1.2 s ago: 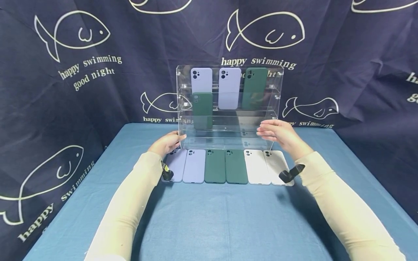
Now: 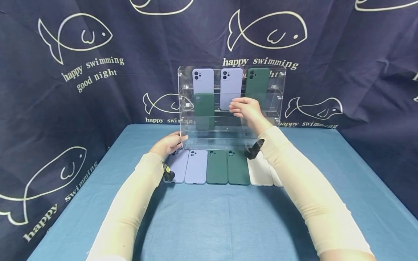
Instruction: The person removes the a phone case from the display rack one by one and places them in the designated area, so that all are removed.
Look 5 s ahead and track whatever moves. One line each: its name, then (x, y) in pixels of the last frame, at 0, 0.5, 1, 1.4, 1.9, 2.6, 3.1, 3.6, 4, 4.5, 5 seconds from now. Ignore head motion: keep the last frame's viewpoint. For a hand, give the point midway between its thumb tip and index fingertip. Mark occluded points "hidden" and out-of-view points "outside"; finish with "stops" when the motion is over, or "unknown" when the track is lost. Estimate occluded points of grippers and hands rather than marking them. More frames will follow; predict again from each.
dark green phone case: (205, 112) (205, 112) (205, 112) (204, 112) (204, 111) (206, 105) (208, 100) (208, 101) (207, 121) (206, 143) (197, 174)
right hand: (236, 102) (222, 101) (218, 104) (215, 108) (215, 110) (218, 105) (220, 98) (220, 102) (220, 119) (218, 142) (211, 171)

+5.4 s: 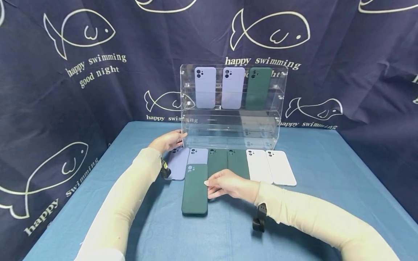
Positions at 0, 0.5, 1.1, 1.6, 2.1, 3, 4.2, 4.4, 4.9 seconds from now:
dark green phone case: (195, 189) (191, 202) (190, 206) stops
right hand: (208, 187) (205, 199) (205, 203) (207, 203) (208, 205) (207, 185) (229, 158) (234, 153) (254, 132)

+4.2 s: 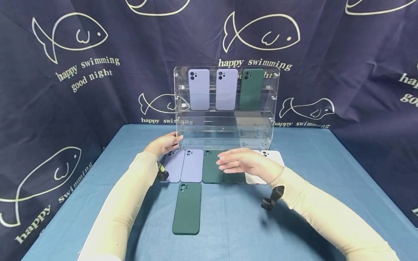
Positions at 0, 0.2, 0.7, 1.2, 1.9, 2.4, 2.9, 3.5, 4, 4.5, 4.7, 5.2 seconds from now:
dark green phone case: (251, 89) (251, 89) (251, 89) (251, 89) (251, 89) (251, 89) (251, 90) (251, 90) (253, 89) (257, 80) (262, 72) (262, 73)
right hand: (223, 158) (228, 154) (247, 132) (255, 119) (267, 97) (270, 81) (264, 82) (263, 85) (267, 84) (269, 78) (276, 69) (274, 68)

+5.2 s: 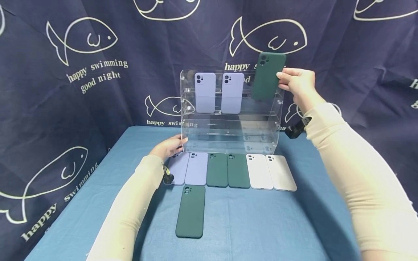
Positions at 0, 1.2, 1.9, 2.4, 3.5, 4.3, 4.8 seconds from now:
dark green phone case: (268, 76) (239, 140) (230, 179) (224, 197) (218, 212) stops
right hand: (281, 71) (254, 134) (243, 170) (237, 188) (232, 205) (234, 203) (236, 192)

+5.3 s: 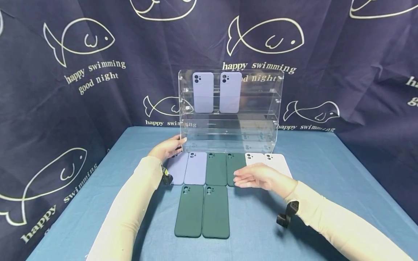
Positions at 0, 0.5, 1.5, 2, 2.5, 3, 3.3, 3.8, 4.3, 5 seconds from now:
lavender phone case: (231, 92) (231, 92) (231, 92) (231, 92) (231, 92) (230, 93) (230, 93) (231, 91) (232, 88) (234, 73)
right hand: (239, 177) (240, 163) (244, 118) (247, 97) (247, 81) (241, 83) (241, 88) (242, 87) (244, 84) (244, 73)

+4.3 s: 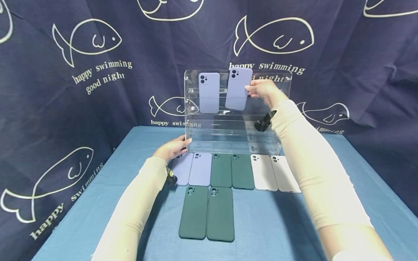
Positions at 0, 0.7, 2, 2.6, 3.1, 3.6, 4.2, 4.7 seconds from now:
lavender phone case: (238, 88) (240, 74) (239, 116) (241, 157) (244, 180) (249, 201) (249, 214) (249, 214)
right hand: (251, 85) (251, 73) (250, 114) (254, 155) (257, 177) (261, 196) (261, 210) (263, 211)

